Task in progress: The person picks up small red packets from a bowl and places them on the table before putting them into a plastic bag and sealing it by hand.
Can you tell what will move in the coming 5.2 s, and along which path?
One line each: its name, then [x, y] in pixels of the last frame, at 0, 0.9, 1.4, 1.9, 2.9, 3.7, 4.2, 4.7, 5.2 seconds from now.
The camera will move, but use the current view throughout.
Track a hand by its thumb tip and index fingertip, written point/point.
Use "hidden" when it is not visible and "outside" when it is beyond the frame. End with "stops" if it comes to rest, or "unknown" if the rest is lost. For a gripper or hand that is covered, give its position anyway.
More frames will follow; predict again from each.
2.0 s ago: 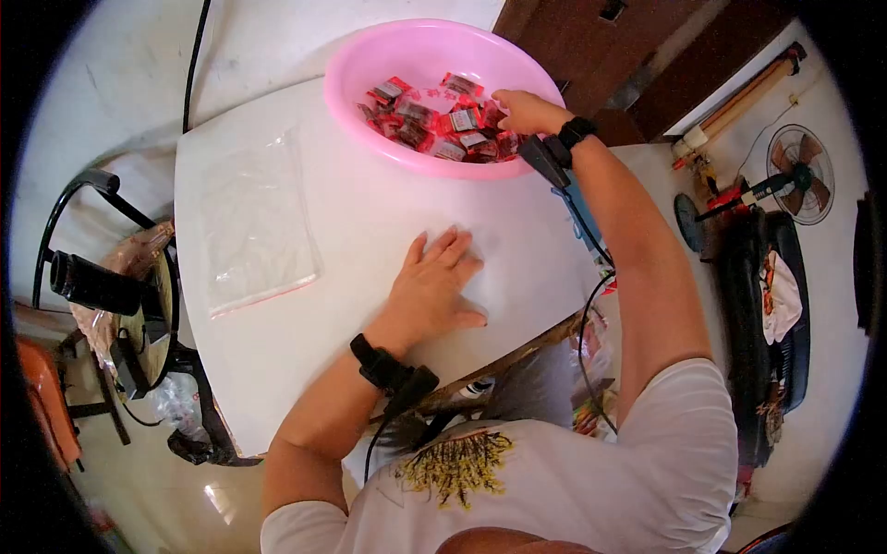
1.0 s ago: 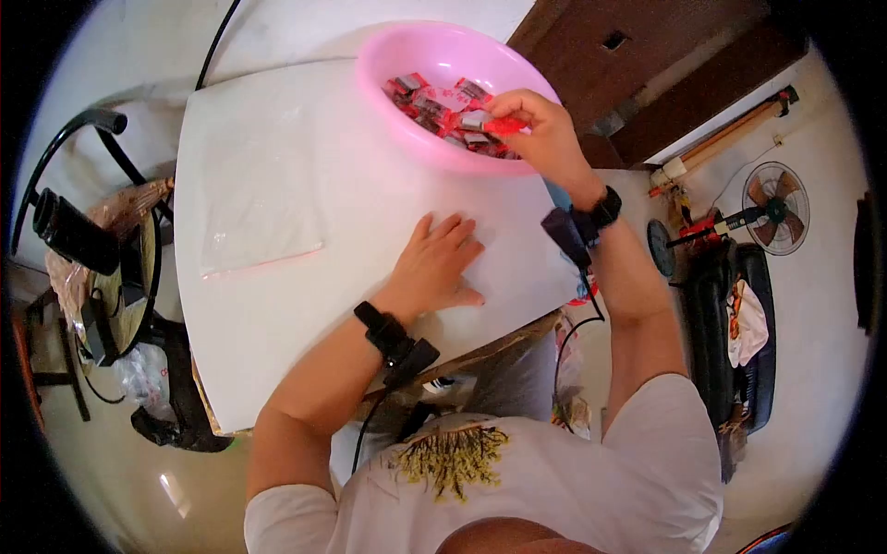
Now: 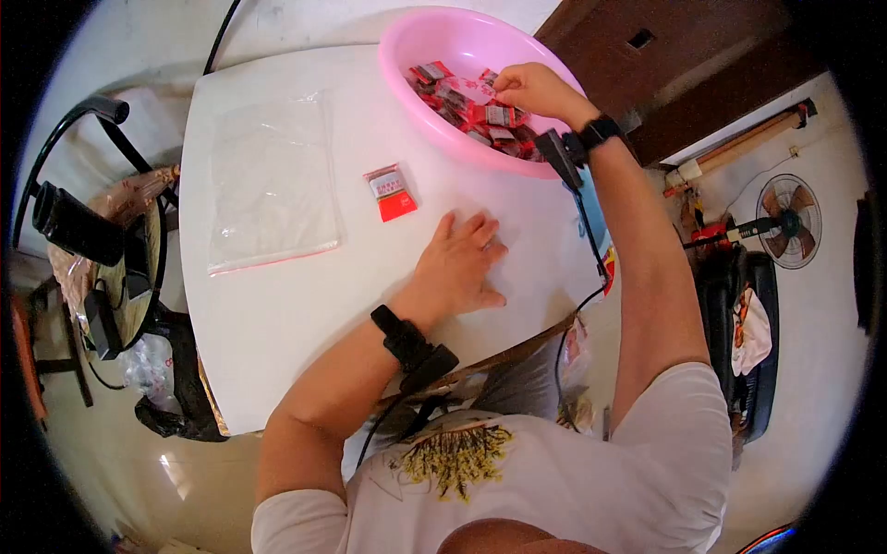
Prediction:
small red snack packet: hidden [494, 88] [430, 195] [412, 197] [379, 193] [401, 206] stops
small red snack packet: hidden hidden hidden hidden hidden hidden hidden [504, 101] [460, 174]
right hand: [498, 97]/[491, 88] [497, 90]/[499, 71] [437, 189]/[440, 168] [420, 186]/[428, 176] [390, 187]/[384, 158] [517, 174]/[519, 152] [524, 93]/[524, 91] [511, 118]/[514, 102] [478, 185]/[488, 176]

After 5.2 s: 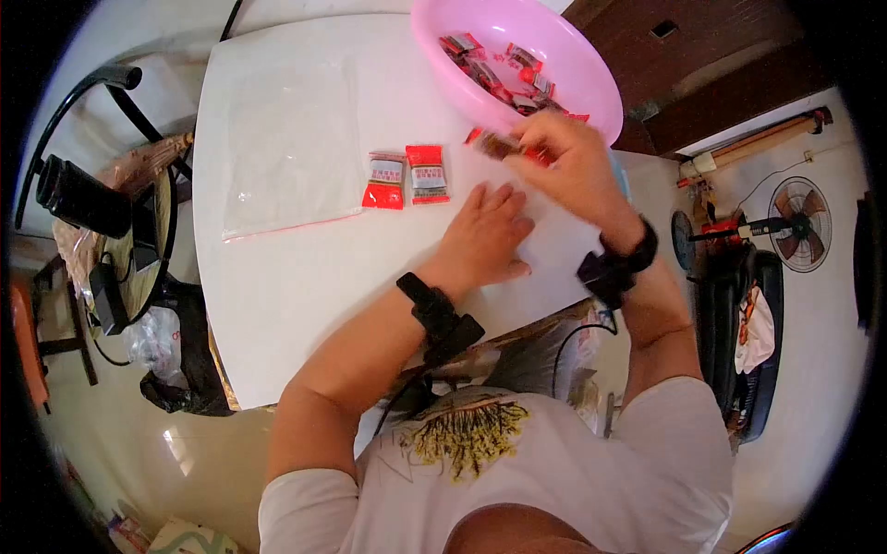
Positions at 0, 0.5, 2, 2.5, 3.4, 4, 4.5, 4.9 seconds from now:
small red snack packet: [492, 143] [462, 173] stops
small red snack packet: [534, 154] [497, 188] [492, 166] [403, 155] [383, 169] stops
small red snack packet: hidden hidden hidden hidden [564, 114] [501, 121] [435, 157] [427, 179]
left hand: [521, 272]/[528, 222] [519, 267]/[525, 224] [519, 267]/[532, 238] [508, 281]/[516, 237] [521, 268]/[535, 232] [521, 268]/[534, 233] [529, 261]/[541, 226] [523, 250]/[533, 220]
right hand: [514, 153]/[523, 145] [482, 196]/[490, 172] [495, 189]/[506, 172] [411, 177]/[419, 157] [563, 123]/[560, 105] [517, 118]/[503, 102] [445, 140]/[440, 135] [447, 207]/[445, 193]

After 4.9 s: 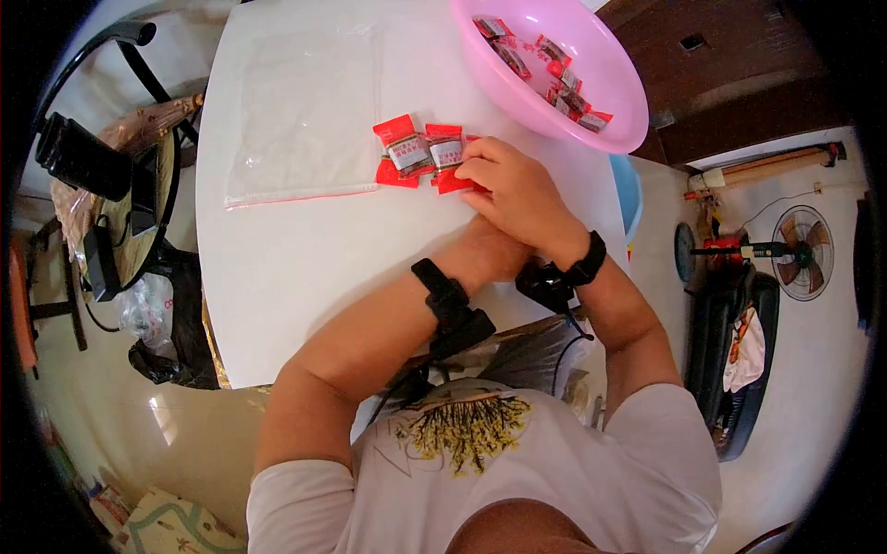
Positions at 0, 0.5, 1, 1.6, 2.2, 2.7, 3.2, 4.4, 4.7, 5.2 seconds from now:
small red snack packet: hidden [596, 121] [587, 117] [595, 129] [513, 183] [485, 156] stops
small red snack packet: hidden hidden hidden hidden hidden hidden [583, 99] [607, 135] [523, 194] [511, 184]
left hand: [536, 245]/[550, 216] [536, 264]/[553, 229] [535, 266]/[553, 230] [534, 263]/[548, 230] [534, 261]/[546, 234] [535, 256]/[550, 218] [533, 263]/[553, 228] [535, 262]/[553, 231] [535, 274]/[546, 244] [538, 267]/[546, 254]
right hand: [469, 193]/[468, 178] [598, 97]/[601, 93] [585, 131]/[589, 124] [588, 123]/[602, 125] [508, 157]/[496, 147] [501, 169]/[501, 133] [584, 113]/[582, 98] [613, 137]/[607, 103] [536, 194]/[528, 160] [525, 191]/[522, 164]

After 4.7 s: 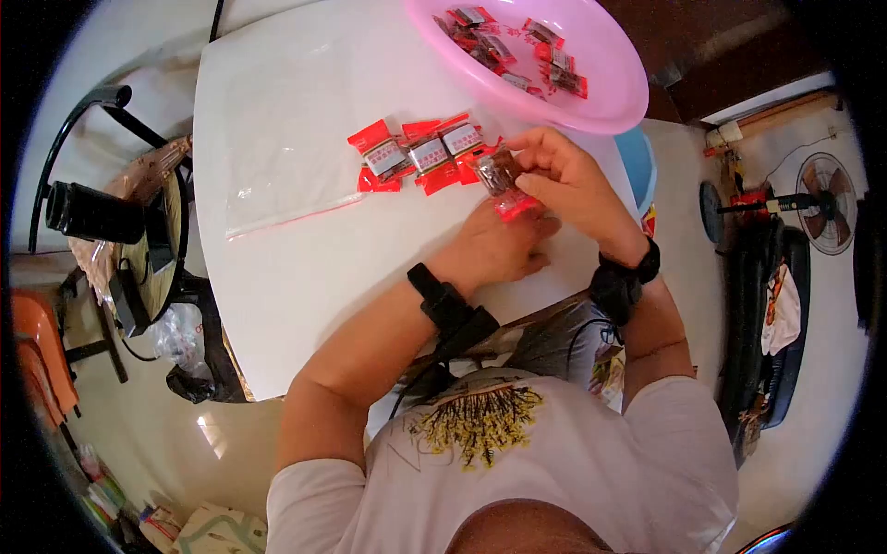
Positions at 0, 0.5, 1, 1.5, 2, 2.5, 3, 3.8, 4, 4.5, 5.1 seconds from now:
small red snack packet: [504, 181] [494, 173] [531, 162] [527, 156] [522, 149] stops
small red snack packet: hidden hidden hidden hidden hidden hidden [519, 84] [519, 84] [512, 89] [544, 37] [506, 148]
left hand: [537, 260]/[546, 228] [541, 253]/[549, 237] [544, 257]/[558, 241] [548, 249]/[567, 218] [492, 197]/[535, 188] [521, 212]/[548, 191] [558, 243]/[571, 214] [543, 256]/[565, 233] [543, 255]/[564, 232] [543, 252]/[560, 232] [543, 247]/[563, 230]
right hand: [520, 179]/[507, 144] [511, 177]/[504, 149] [549, 168]/[548, 149] [471, 196]/[459, 162] [417, 226]/[403, 167] [430, 206]/[428, 154] [479, 179]/[480, 132] [536, 65]/[546, 55] [515, 90]/[525, 65] [542, 43]/[534, 32] [514, 153]/[519, 119]

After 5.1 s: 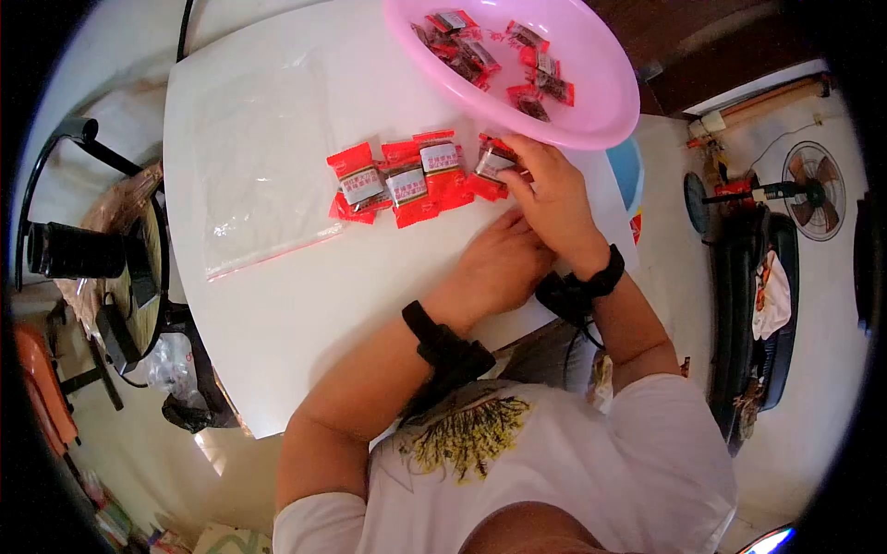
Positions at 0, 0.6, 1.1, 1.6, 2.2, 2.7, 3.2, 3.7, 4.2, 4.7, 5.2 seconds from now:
pink plastic basin: [510, 61] [511, 56] [626, 146] [556, 318] [515, 371] [528, 374] [521, 376] stops
small red snack packet: [450, 22] [450, 22] [450, 22] [450, 22] [355, 293] [432, 256] [490, 260] [539, 342] stops
small red snack packet: hidden [560, 319] [560, 319] [560, 319] [560, 319] [560, 319] [560, 319] [560, 319] [579, 329] [601, 352] [601, 352]
small red snack packet: hidden [578, 364] [578, 364] [578, 364] [578, 364] [578, 364] [578, 364] [592, 372] [606, 351] [617, 364] [617, 364]
small red snack packet: hidden hidden [496, 374] [496, 374] [496, 374] [496, 374] [496, 374] [496, 374] [496, 374] [510, 375] [552, 388]
left hand: [534, 268]/[554, 249] [536, 277]/[557, 254] [523, 228]/[524, 223] [540, 380]/[539, 359] [438, 382]/[452, 353] [505, 307]/[511, 293] [523, 346]/[524, 332] [564, 390]/[570, 379] [550, 345]/[572, 331] [503, 380]/[511, 361] [545, 399]/[554, 382]
right hand: [503, 175]/[507, 138] [593, 114]/[567, 103] [696, 272]/[684, 242] [630, 412]/[617, 377] [595, 439]/[582, 411] [603, 441]/[599, 407] stops

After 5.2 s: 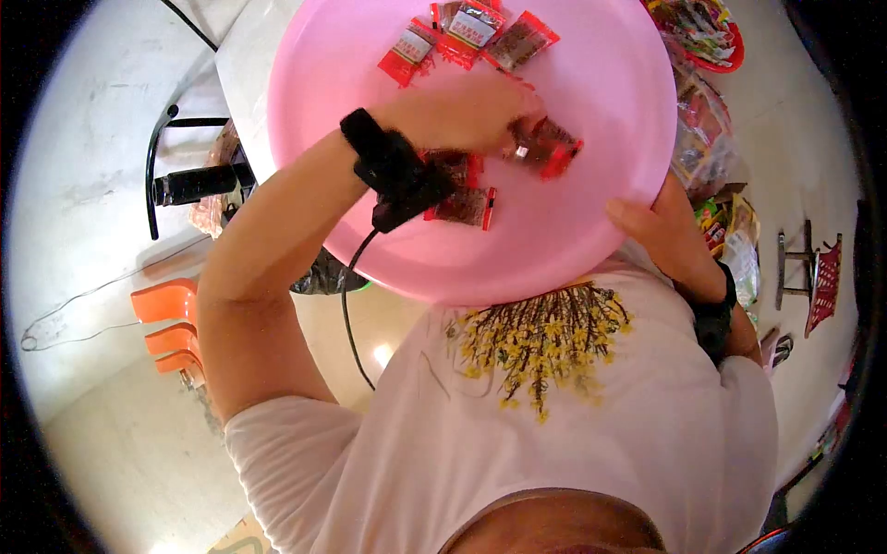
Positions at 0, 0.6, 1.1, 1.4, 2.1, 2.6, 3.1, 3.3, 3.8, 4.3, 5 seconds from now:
pink plastic basin: [473, 127] [470, 126] [474, 125] [466, 123] [451, 109] [447, 113] [459, 121] [475, 112] [510, 103] outside outside
small red snack packet: [531, 136] [530, 96] [530, 96] [530, 96] [530, 96] [530, 96] [530, 96] [530, 96] hidden hidden hidden
small red snack packet: [553, 150] [515, 129] [515, 129] [515, 129] [515, 129] [515, 129] [515, 129] [515, 129] [515, 129] hidden hidden
small red snack packet: [462, 206] [470, 214] [560, 76] [560, 76] [560, 76] [560, 76] [560, 76] [560, 76] [560, 76] hidden hidden
small red snack packet: [386, 134] [386, 134] [386, 134] [399, 141] [476, 81] [476, 81] [476, 81] [476, 81] [476, 81] hidden hidden
small red snack packet: [396, 188] [396, 188] [396, 188] [396, 188] [406, 208] [455, 212] [493, 220] [506, 205] [207, 15] [322, 65] [319, 69]
left hand: [508, 143]/[521, 123] [439, 216]/[458, 171] [389, 75]/[406, 35] [379, 164]/[396, 124] [394, 211]/[411, 181] [421, 200]/[441, 176] [481, 218]/[509, 192] [493, 195]/[499, 188] [230, 10]/[221, 6] [343, 74]/[321, 46] [382, 117]/[348, 96]
right hand: [601, 203]/[595, 152] [603, 202]/[599, 151] [606, 200]/[602, 154] [608, 201]/[600, 158] [609, 203]/[600, 164] [623, 190]/[604, 149] [609, 208]/[591, 157] [608, 211]/[593, 161] [711, 175]/[684, 114] [778, 68]/[752, 38] outside

